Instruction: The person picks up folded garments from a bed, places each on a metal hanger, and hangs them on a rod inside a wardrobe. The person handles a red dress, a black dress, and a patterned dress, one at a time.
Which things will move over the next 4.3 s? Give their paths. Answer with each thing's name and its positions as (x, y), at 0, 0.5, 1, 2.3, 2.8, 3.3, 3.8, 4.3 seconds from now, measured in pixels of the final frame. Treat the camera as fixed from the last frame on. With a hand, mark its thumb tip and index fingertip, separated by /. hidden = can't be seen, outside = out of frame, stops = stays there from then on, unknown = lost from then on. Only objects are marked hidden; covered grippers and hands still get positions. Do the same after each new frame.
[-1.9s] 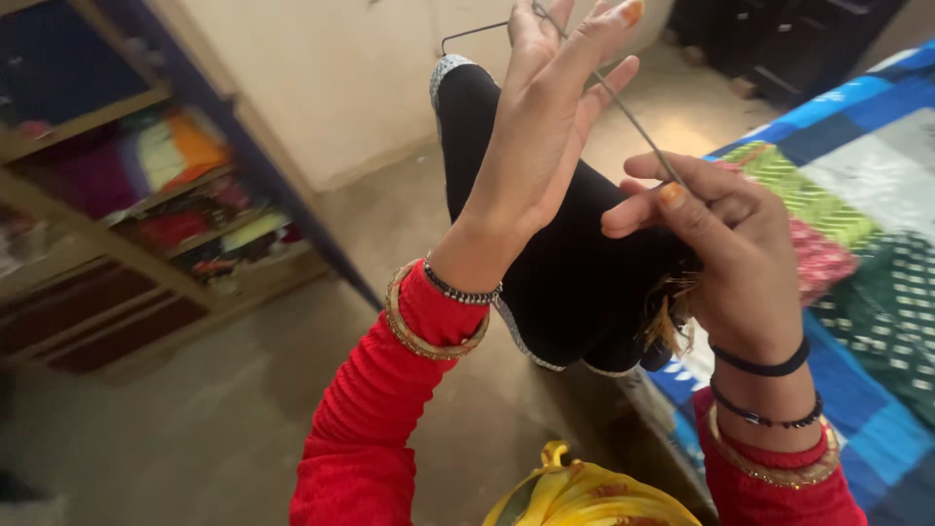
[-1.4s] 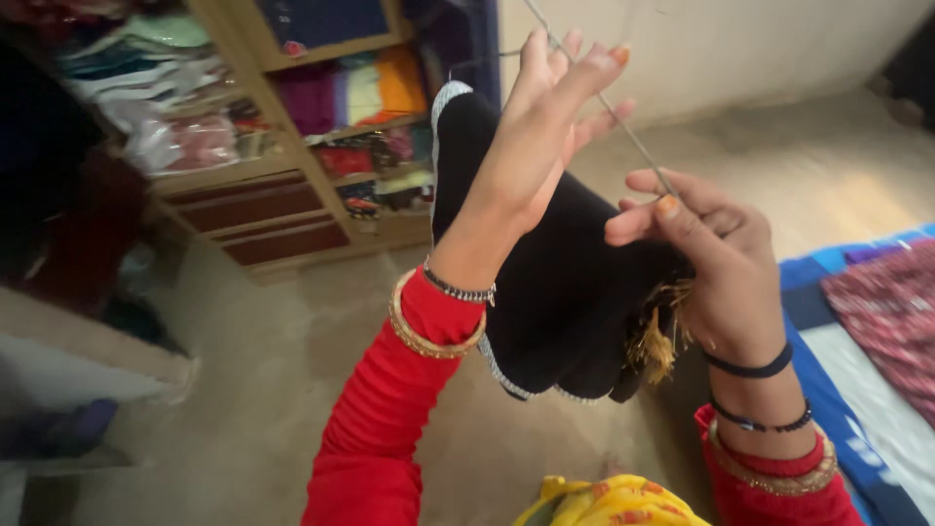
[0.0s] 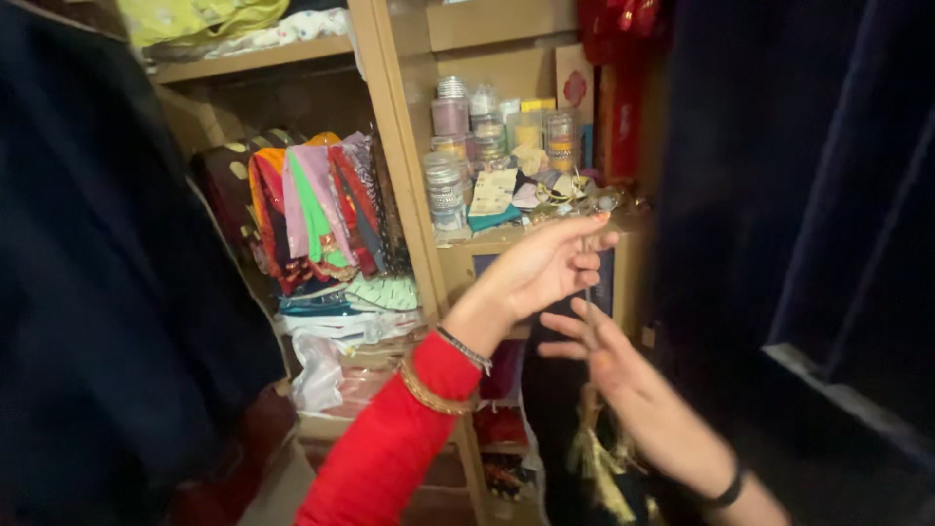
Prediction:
black silver-trimmed garment on a metal hanger: (577, 424) (528, 381) (543, 327) (569, 72) outside outside outside outside
left hand: (594, 216)/(601, 226) (540, 250)/(535, 261) (557, 186)/(545, 199) (518, 113)/(569, 108) (557, 34)/(579, 28) outside outside outside
right hand: (609, 351)/(575, 308) (605, 303)/(596, 304) (648, 298)/(620, 282) outside outside outside outside outside

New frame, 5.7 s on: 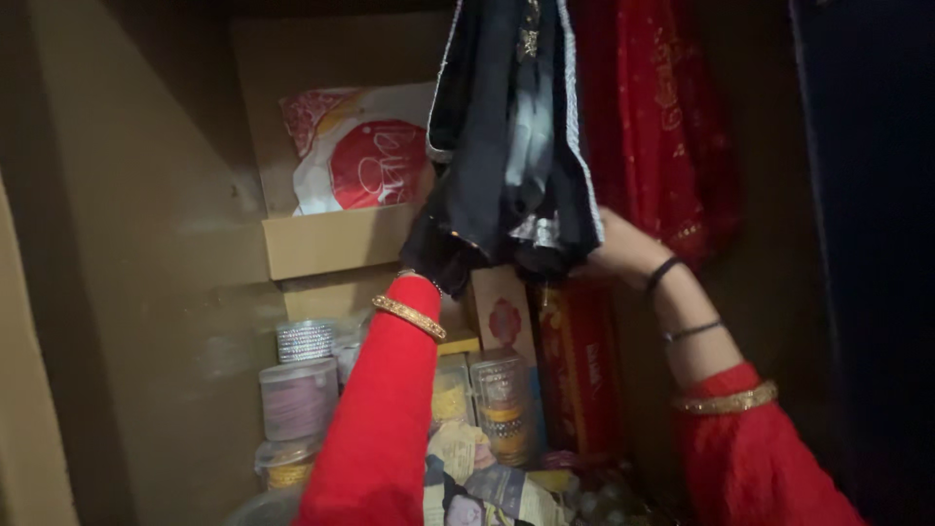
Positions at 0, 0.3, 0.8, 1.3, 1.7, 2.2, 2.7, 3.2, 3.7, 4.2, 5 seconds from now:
black silver-trimmed garment on a metal hanger: (508, 139) (523, 146) (536, 146) (550, 149) (535, 151) (492, 131) (504, 158) hidden hidden hidden hidden
left hand: (486, 210)/(484, 179) (465, 213)/(468, 187) (475, 237)/(455, 197) (431, 203)/(435, 171) (508, 128)/(461, 76) (524, 230)/(492, 168) (543, 284)/(536, 223) unknown
right hand: (553, 246)/(549, 241) (527, 272)/(526, 260) (538, 263)/(537, 242) (583, 240)/(613, 207) (541, 100)/(575, 21) (522, 182)/(542, 113) (541, 263)/(562, 192) unknown

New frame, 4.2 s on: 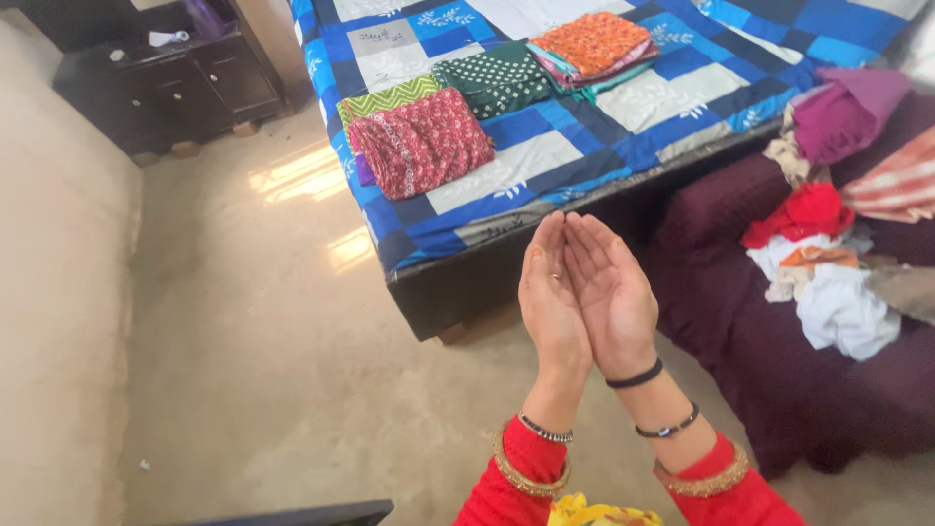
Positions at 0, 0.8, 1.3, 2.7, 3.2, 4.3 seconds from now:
maroon floral garment on a metal hanger: (421, 143) (421, 143) (421, 143) (421, 143) (421, 143) (412, 68)
left hand: (536, 256)/(553, 222) (514, 88)/(519, 69) (461, 29)/(468, 16) (400, 81)/(395, 88) (400, 102)/(403, 110) (395, 7)/(375, 21)
right hand: (621, 244)/(586, 223) (567, 65)/(542, 65) (508, 13)/(490, 14) (417, 69)/(412, 77) (420, 69)/(416, 77) outside

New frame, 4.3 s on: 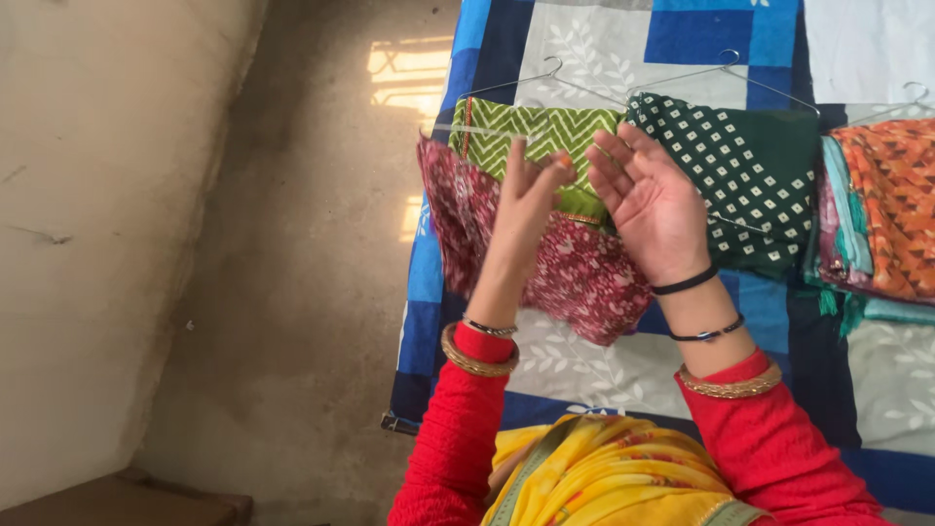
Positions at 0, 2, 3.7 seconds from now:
maroon floral garment on a metal hanger: (538, 248) hidden (654, 162)
right hand: (641, 154)/(618, 128) (870, 195)/(817, 148) unknown

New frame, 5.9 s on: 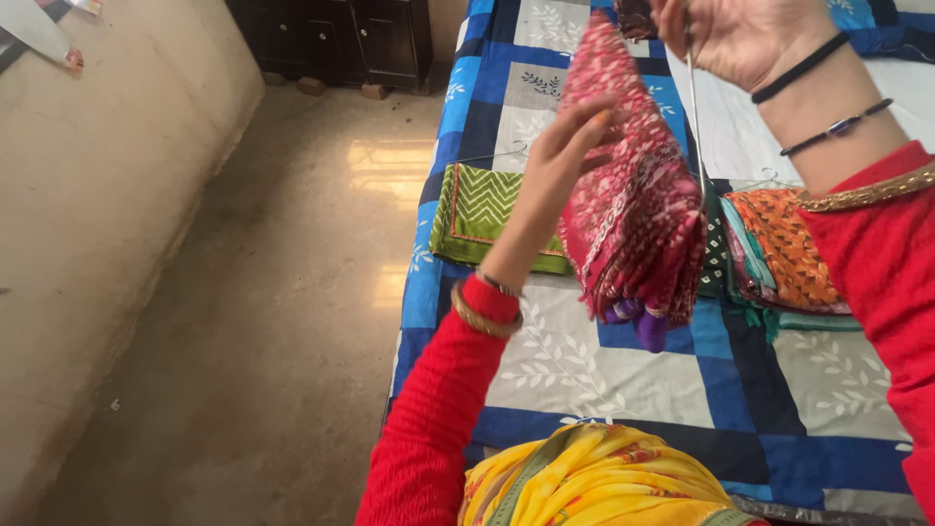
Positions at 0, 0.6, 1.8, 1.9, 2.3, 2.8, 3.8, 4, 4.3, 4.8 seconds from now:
maroon floral garment on a metal hanger: (603, 195) (536, 231) outside outside outside hidden hidden hidden hidden hidden
left hand: (595, 127)/(608, 108) (603, 234)/(610, 211) outside outside unknown

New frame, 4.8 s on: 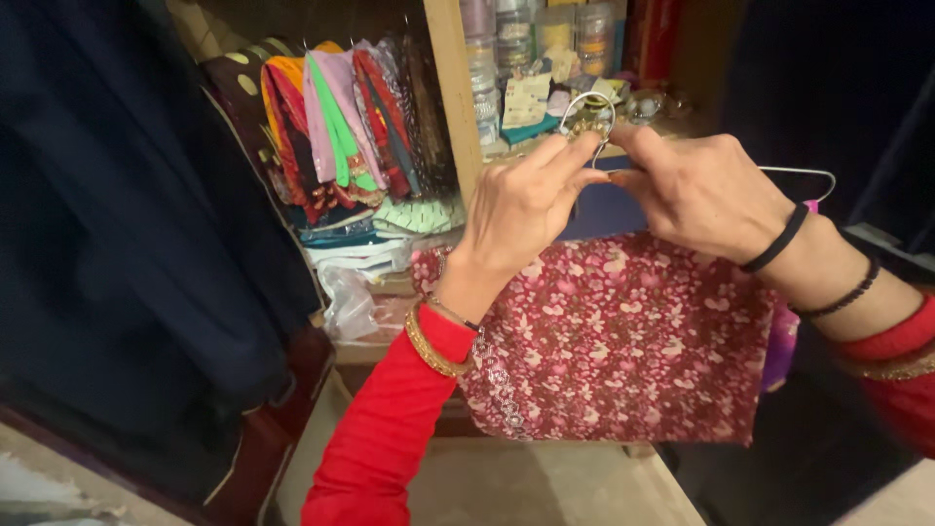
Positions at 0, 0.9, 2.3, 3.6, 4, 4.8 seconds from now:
maroon floral garment on a metal hanger: (614, 336) (608, 279) (588, 241) (639, 165) (642, 106) outside
left hand: (601, 178)/(596, 132) (583, 106)/(579, 59) (585, 26)/(586, 35) outside outside outside
right hand: (628, 179)/(620, 132) (585, 83)/(577, 27) (629, 136)/(634, 88) outside outside outside

